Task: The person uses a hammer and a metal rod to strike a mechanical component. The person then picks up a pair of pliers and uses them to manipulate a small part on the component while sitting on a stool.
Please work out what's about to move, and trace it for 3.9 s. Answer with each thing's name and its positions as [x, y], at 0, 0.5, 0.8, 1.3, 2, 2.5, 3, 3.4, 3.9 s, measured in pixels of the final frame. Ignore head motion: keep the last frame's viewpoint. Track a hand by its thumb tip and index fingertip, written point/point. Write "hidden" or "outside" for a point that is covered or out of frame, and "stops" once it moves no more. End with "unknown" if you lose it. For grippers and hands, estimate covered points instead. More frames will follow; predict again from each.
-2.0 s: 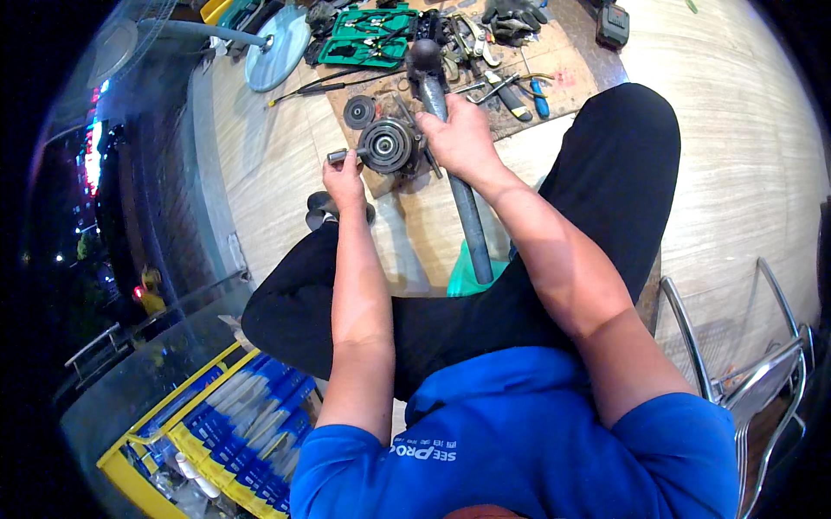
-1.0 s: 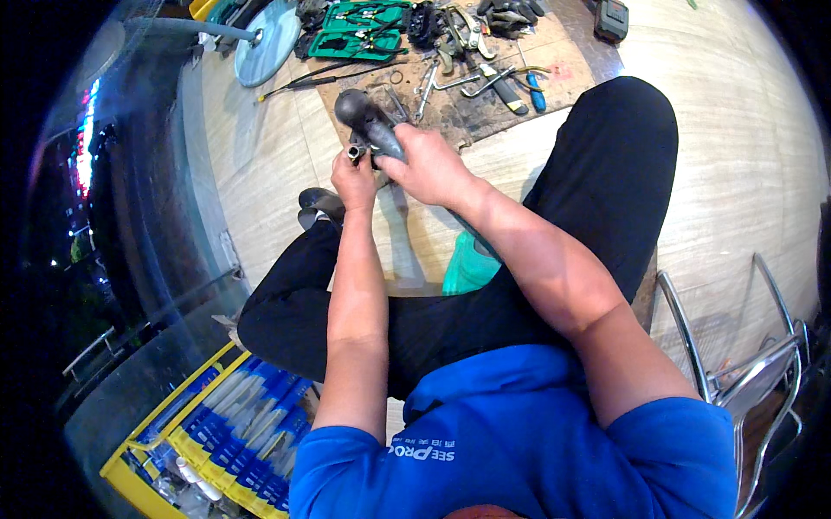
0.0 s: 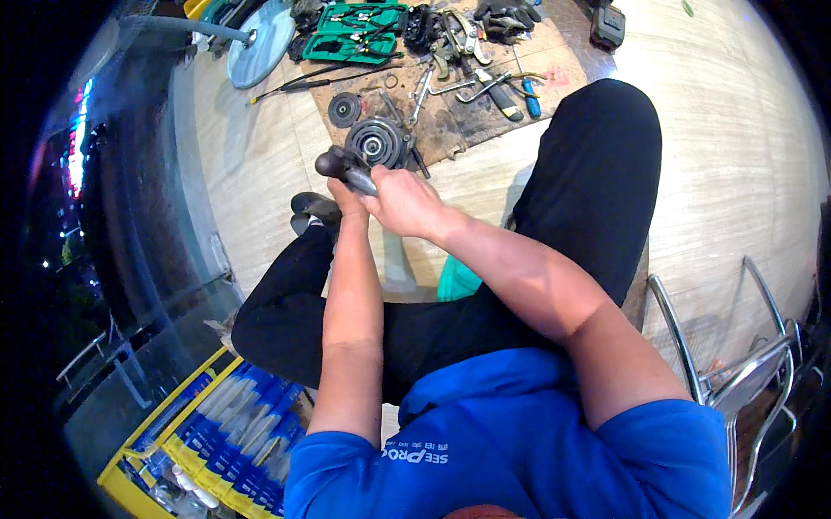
ball-peen hammer with grey metal handle: [361, 182] [375, 183] [371, 183] [462, 93] [436, 110] [382, 156] [385, 161] [387, 159] [381, 166]
left hand: [350, 164]/[352, 158] [384, 150]/[377, 148] [360, 156]/[359, 151] [375, 138]/[365, 134] [383, 138]/[377, 130] [375, 138]/[370, 133] [378, 142]/[371, 135] [387, 137]/[381, 129] [378, 143]/[377, 137]
right hand: [365, 200]/[383, 185] [379, 202]/[394, 187] [376, 201]/[391, 188] [441, 107]/[457, 112] [424, 126]/[445, 130] [385, 175]/[403, 163] [378, 183]/[396, 171] [389, 177]/[407, 167] [383, 184]/[400, 172]

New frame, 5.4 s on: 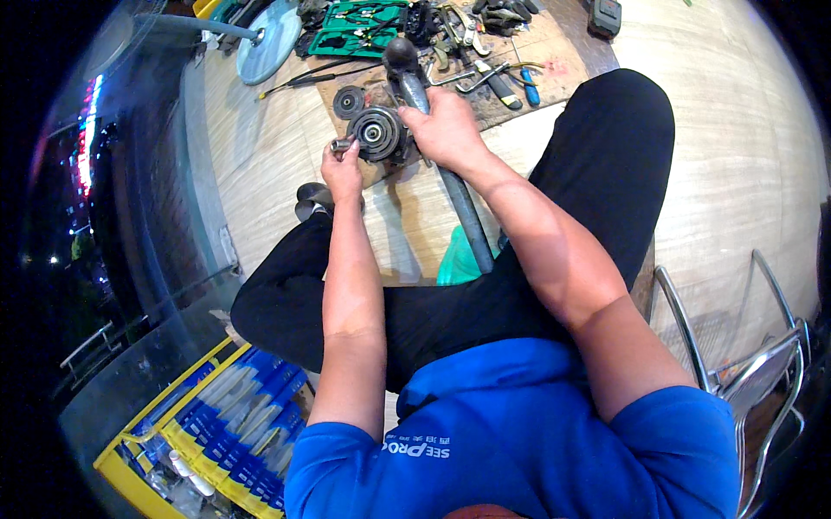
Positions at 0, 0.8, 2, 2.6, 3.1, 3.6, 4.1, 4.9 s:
ball-peen hammer with grey metal handle: [414, 93] [389, 115] [365, 170] [363, 169] [359, 172] [363, 169] [357, 175] [443, 81]
short metal socket rod: [343, 145] [354, 147] hidden hidden hidden hidden hidden [361, 130]
left hand: [357, 142]/[347, 137] [367, 146]/[357, 137] [371, 146]/[361, 141] [363, 146]/[358, 140] [346, 153]/[355, 145] [352, 148]/[358, 140] [354, 152]/[350, 144] [374, 128]/[367, 121]
right hand: [402, 110]/[420, 111] [384, 137]/[403, 128] [367, 188]/[383, 175] [366, 189]/[381, 175] [364, 190]/[380, 175] [367, 187]/[383, 175] [362, 190]/[377, 178] [428, 95]/[441, 104]

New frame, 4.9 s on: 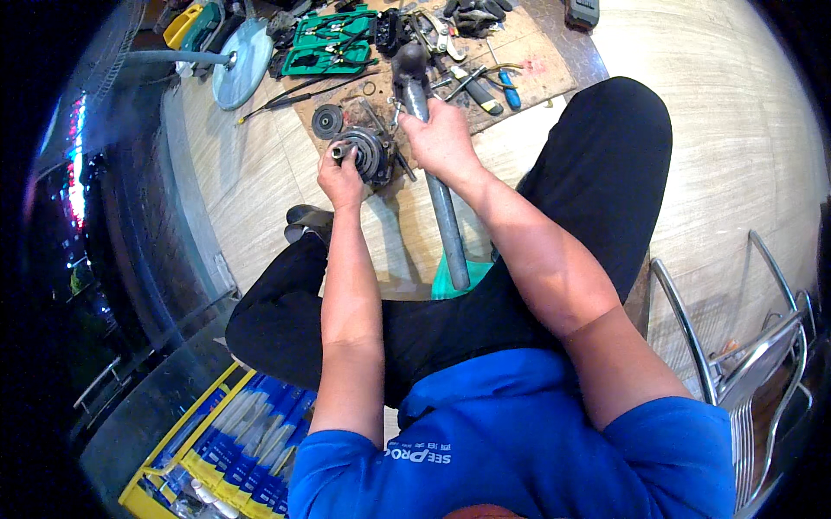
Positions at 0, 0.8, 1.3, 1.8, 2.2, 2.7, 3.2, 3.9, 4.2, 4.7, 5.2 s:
ball-peen hammer with grey metal handle: [415, 100] [343, 183] [352, 171] [347, 180] [353, 177] [350, 174] [352, 180] [342, 179] [341, 185] [322, 234] [328, 262]
short metal socket rod: [340, 153] [343, 149] [348, 147] [353, 145] [357, 144] [354, 144] [351, 145] [338, 152] [332, 156] [322, 162] [313, 171]
left hand: [353, 150]/[345, 144] [352, 153]/[345, 145] [342, 154]/[349, 144] [355, 148]/[354, 143] [376, 158]/[377, 155] [340, 157]/[336, 151] [363, 148]/[360, 138] [318, 161]/[332, 144] [352, 155]/[350, 146] [343, 151]/[336, 150] [316, 164]/[314, 166]
right hand: [401, 117]/[417, 123] [349, 198]/[360, 180] [353, 191]/[371, 179] [353, 200]/[364, 179] [358, 195]/[369, 177] [351, 198]/[364, 183] [358, 200]/[370, 183] [349, 199]/[361, 181] [349, 203]/[359, 177] [345, 244]/[349, 224] [352, 276]/[353, 260]

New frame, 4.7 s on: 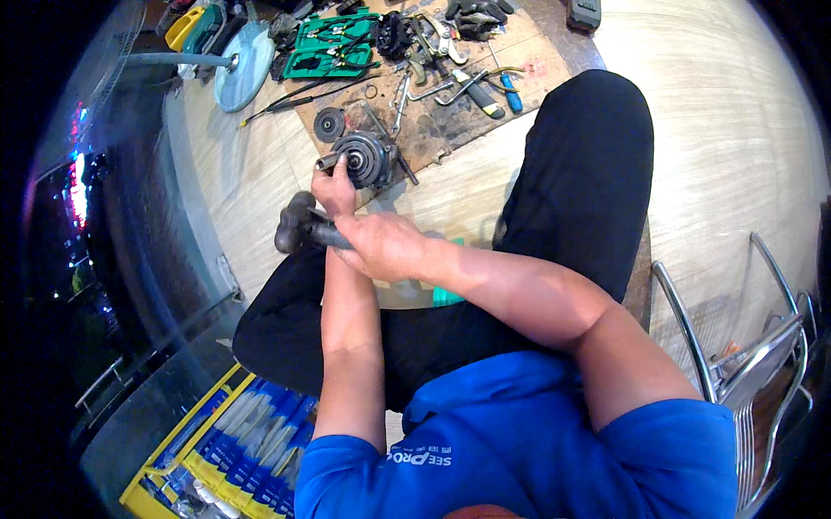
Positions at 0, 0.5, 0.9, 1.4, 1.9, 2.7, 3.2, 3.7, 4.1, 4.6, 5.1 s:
ball-peen hammer with grey metal handle: [327, 235] [333, 263] [340, 246] [338, 246] [344, 201] stops
short metal socket rod: [328, 162] [320, 172] [331, 171] [339, 170] hidden hidden [350, 166] stops
left hand: [349, 152]/[342, 151] [323, 164]/[321, 166] [343, 163]/[333, 165] [354, 167]/[342, 162] [351, 170]/[346, 167] [328, 183]/[341, 168] [351, 168]/[350, 167] [348, 172]/[342, 166] [354, 170]/[349, 168] [358, 166]/[354, 165] [356, 173]/[352, 172]
right hand: [351, 245]/[355, 226] [357, 277]/[358, 260] [361, 263]/[363, 245] [361, 261]/[360, 240] [350, 219]/[361, 195] [352, 220]/[364, 203] [352, 222]/[361, 200] [358, 227]/[364, 193] [358, 224]/[368, 205] stops

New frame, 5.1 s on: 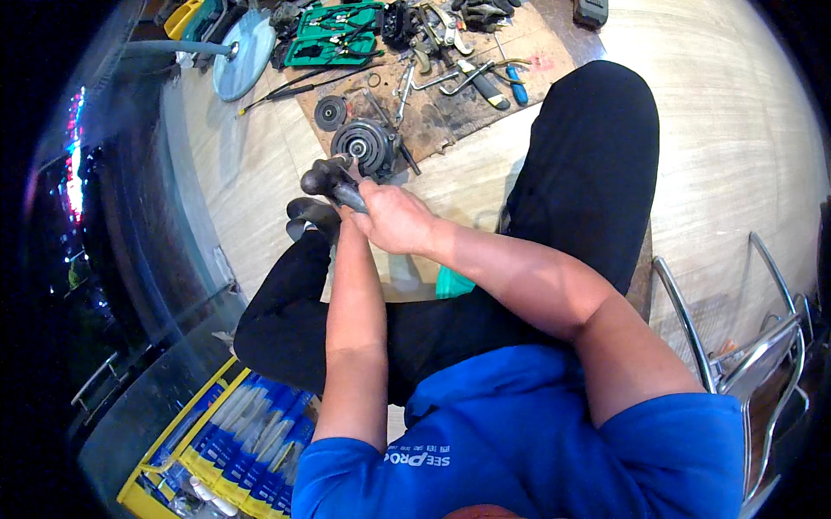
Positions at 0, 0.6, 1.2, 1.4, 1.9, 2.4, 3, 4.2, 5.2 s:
ball-peen hammer with grey metal handle: [348, 195] [342, 204] [350, 190] [352, 181] [350, 170] [350, 171] [348, 169] [406, 96] [380, 137]
short metal socket rod: [343, 161] [333, 149] [344, 140] [345, 143] hidden hidden hidden [287, 159] [351, 166]
left hand: [352, 163]/[348, 162] [349, 143]/[342, 140] [356, 138]/[348, 129] [358, 131]/[350, 121] [364, 131]/[356, 121] [366, 135]/[359, 123] [366, 144]/[362, 131] [287, 153]/[291, 151] [335, 165]/[346, 153]
right hand: [355, 216]/[365, 196] [357, 221]/[368, 205] [362, 211]/[371, 192] [364, 203]/[373, 160] [356, 190]/[373, 175] [360, 196]/[374, 147] [355, 189]/[372, 176] [386, 120]/[405, 121] [351, 166]/[381, 156]

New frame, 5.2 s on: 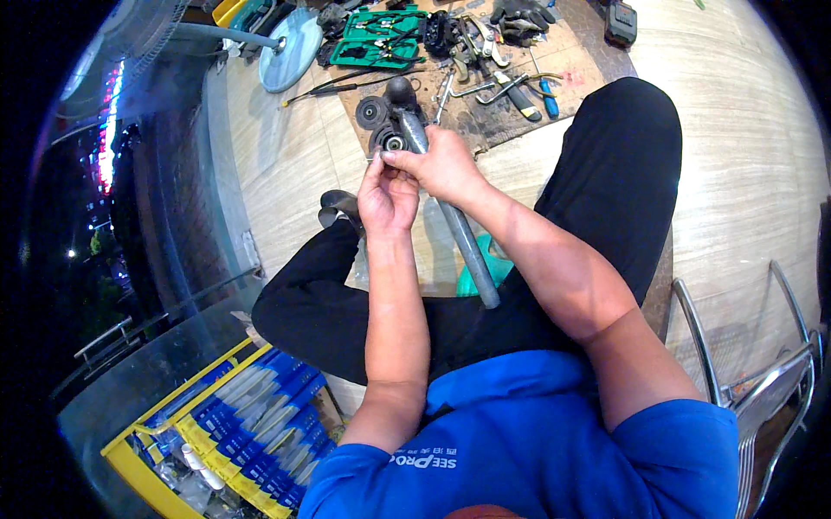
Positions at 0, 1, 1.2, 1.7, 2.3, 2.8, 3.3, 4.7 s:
ball-peen hammer with grey metal handle: [415, 134] [422, 132] [417, 137] [418, 135] [427, 131] [445, 114] [438, 115] [369, 191]
short metal socket rod: [387, 158] [386, 156] [387, 158] [390, 158] [380, 168] [370, 168] [370, 165] [379, 158]
left hand: [372, 157]/[383, 147] [374, 154]/[384, 147] [373, 156]/[383, 151] [378, 158]/[388, 148] [365, 162]/[374, 157] [381, 164]/[369, 161] [383, 160]/[370, 154] [391, 158]/[383, 150]
right hand: [387, 157]/[415, 152] [398, 156]/[416, 153] [395, 164]/[416, 155] [395, 155]/[413, 156] [408, 145]/[419, 150] [422, 130]/[437, 137] [420, 132]/[436, 136] [383, 210]/[392, 185]

